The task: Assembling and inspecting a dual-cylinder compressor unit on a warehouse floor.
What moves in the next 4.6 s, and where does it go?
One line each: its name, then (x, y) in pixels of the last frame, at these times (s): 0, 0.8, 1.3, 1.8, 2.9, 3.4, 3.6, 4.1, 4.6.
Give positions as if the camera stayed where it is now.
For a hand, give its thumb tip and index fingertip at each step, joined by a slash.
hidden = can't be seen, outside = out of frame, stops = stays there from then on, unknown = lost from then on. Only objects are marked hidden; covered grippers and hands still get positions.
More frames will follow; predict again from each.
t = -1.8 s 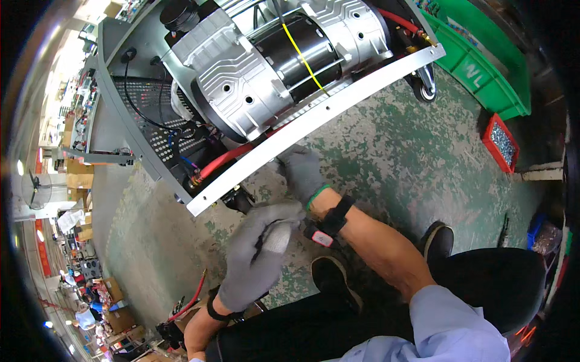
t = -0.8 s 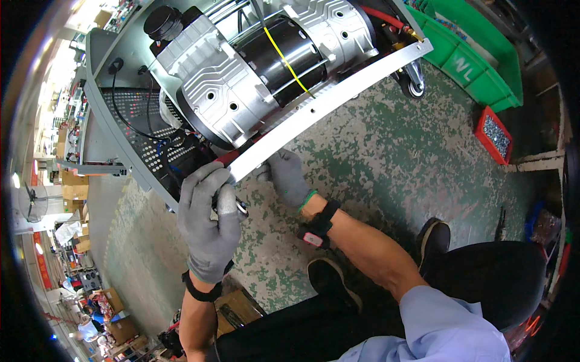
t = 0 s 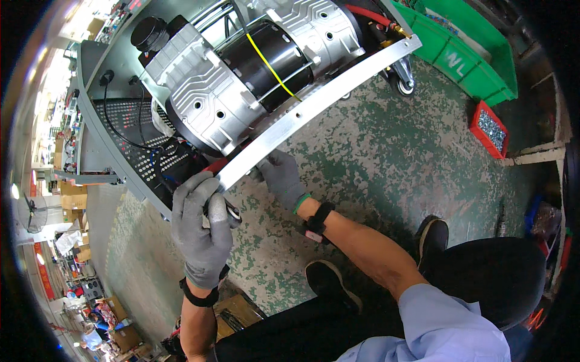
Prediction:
grey wheeled machine chassis with compressor: (234, 68) (232, 70) (234, 69) (234, 69) (234, 68) (241, 41) (233, 35) (235, 43) (235, 43)
left hand: (215, 198)/(216, 183) (215, 200)/(217, 186) (215, 200)/(216, 184) (217, 200)/(218, 185) (220, 197)/(222, 183) (236, 195)/(223, 168) (253, 173)/(234, 137) (264, 147)/(238, 112) (268, 149)/(253, 139)
right hand: (256, 157)/(254, 158) (259, 155)/(250, 159) (264, 154)/(252, 152) (262, 155)/(254, 155) (256, 195)/(254, 194) (308, 192)/(303, 188) (408, 141)/(400, 134) unknown

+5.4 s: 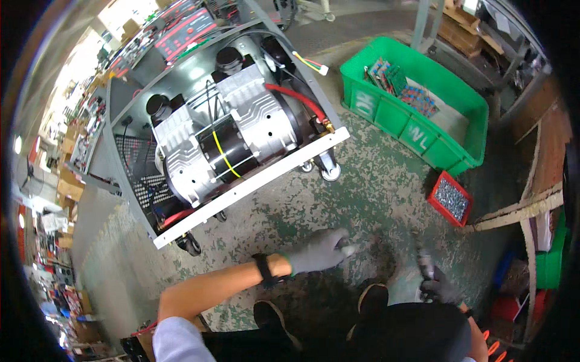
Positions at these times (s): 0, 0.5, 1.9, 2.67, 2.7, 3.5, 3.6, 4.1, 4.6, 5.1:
pneumatic ratchet wrench with orange hose: (426, 267) (329, 236) (329, 224) (330, 213) (329, 213) (327, 214) (324, 214) (318, 205) (316, 203) (315, 201)
left hand: (352, 248)/(345, 240) (311, 195)/(321, 196) (316, 173)/(325, 178) (315, 173)/(322, 177) (315, 172)/(322, 177) (311, 174)/(319, 175) (309, 180)/(315, 180) (304, 175)/(308, 174) (299, 174)/(304, 175) (301, 172)/(304, 169)
right hand: (423, 289)/(424, 271) (344, 249)/(336, 252) (339, 238)/(334, 234) (328, 229)/(329, 226) (329, 230)/(330, 227) (326, 231)/(328, 221) (323, 233)/(326, 222) (316, 221)/(321, 215) stops

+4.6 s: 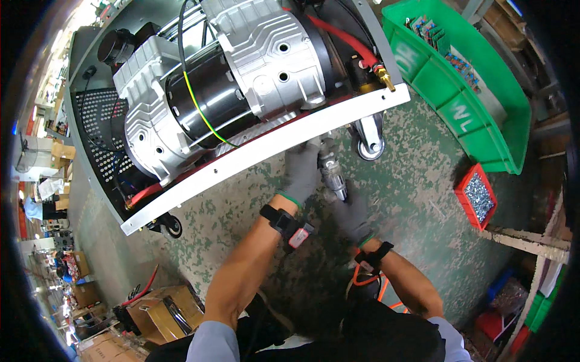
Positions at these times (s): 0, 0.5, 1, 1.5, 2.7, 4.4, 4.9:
pneumatic ratchet wrench with orange hose: (333, 177) (333, 175) (333, 175) (324, 204) (232, 218) (222, 259) (216, 257)
left hand: (313, 131)/(318, 132) (316, 129)/(319, 125) (318, 129)/(323, 125) (288, 179)/(300, 184) (217, 177)/(224, 174) (206, 209)/(214, 204) (203, 208)/(212, 197)
right hand: (325, 194)/(333, 182) (323, 191)/(331, 182) (324, 189)/(332, 181) (337, 223)/(348, 202) (238, 229)/(247, 221) (236, 271)/(249, 258) (233, 265)/(241, 249)

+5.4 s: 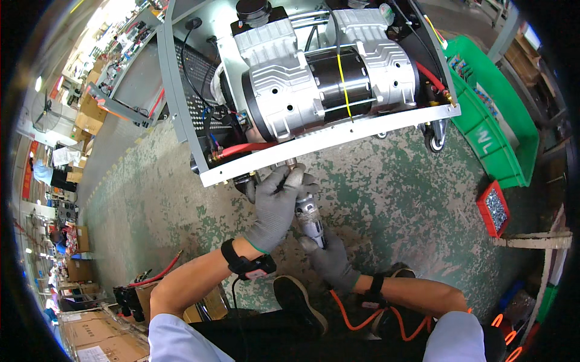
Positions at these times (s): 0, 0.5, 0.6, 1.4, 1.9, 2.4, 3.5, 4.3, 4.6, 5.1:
grey wheeled machine chassis with compressor: (310, 61) (310, 61) (310, 61) (310, 61) (310, 61) (310, 61) (304, 57) (280, 29) (257, 18) (334, 170)
pneumatic ratchet wrench with orange hose: (309, 220) (314, 219) (314, 222) (462, 251) (479, 252) (491, 251) hidden hidden hidden hidden
left hand: (299, 173)/(305, 168) (302, 171)/(307, 170) (303, 173)/(308, 172) (358, 245)/(356, 238) (357, 243)/(358, 234) (357, 140)/(353, 118) (183, 54)/(170, 64) (171, 92)/(146, 90) (165, 170)/(135, 168) (205, 290)/(206, 290)
right hand: (302, 241)/(306, 230) (304, 242)/(309, 227) (303, 247)/(308, 229) (462, 273)/(467, 261) (486, 256)/(487, 246) (483, 229)/(487, 216) outside outside outside (519, 129)/(517, 130)

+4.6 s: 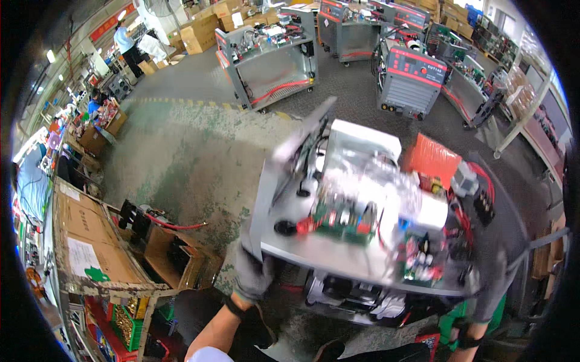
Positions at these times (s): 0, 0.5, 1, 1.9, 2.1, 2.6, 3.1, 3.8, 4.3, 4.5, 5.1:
grey wheeled machine chassis with compressor: (376, 226) (341, 293) (354, 272) (227, 148) (185, 117) (173, 114) (106, 125) stops
left hand: (269, 253)/(248, 232) (227, 291)/(225, 290) outside (294, 306)/(297, 288) (242, 237)/(245, 221) (117, 222)/(113, 210) (82, 244)/(76, 235) (71, 256)/(60, 249) (72, 216)/(65, 215) (70, 227)/(63, 227) (70, 237)/(62, 231)
right hand: (505, 255)/(514, 248) (420, 354)/(433, 348) (455, 324)/(458, 313) (347, 205)/(388, 194) (297, 154)/(332, 144) (222, 97)/(243, 96) (190, 174)/(201, 170) (255, 168)/(269, 167) (165, 200)/(173, 200) (156, 252)/(164, 251) (146, 225)/(153, 224)

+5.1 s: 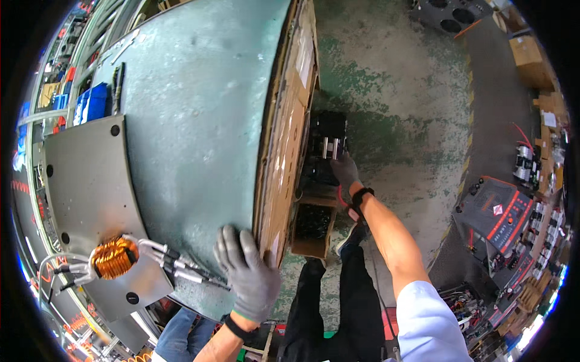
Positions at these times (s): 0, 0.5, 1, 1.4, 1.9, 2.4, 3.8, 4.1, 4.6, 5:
black and silver compressor pump with red hose: (328, 148) (328, 148) (328, 148) (328, 148) (328, 148) (328, 148) (332, 143) (334, 150) (404, 199) (396, 278)
left hand: (263, 255)/(243, 229) (264, 262)/(228, 246) (258, 266)/(222, 249) (258, 268)/(221, 251) (235, 280)/(205, 271) (236, 279)/(196, 272) (267, 260)/(244, 239) (265, 254)/(243, 231) (272, 248)/(247, 221) (265, 237)/(238, 214)
right hand: (333, 161)/(337, 157) (339, 148)/(344, 144) (364, 152)/(369, 145) (368, 186)/(368, 171) (355, 173)/(361, 171) (396, 222)/(398, 216) (322, 140)/(321, 141) (333, 147)/(332, 142) (408, 188)/(408, 186) (394, 271)/(397, 268)

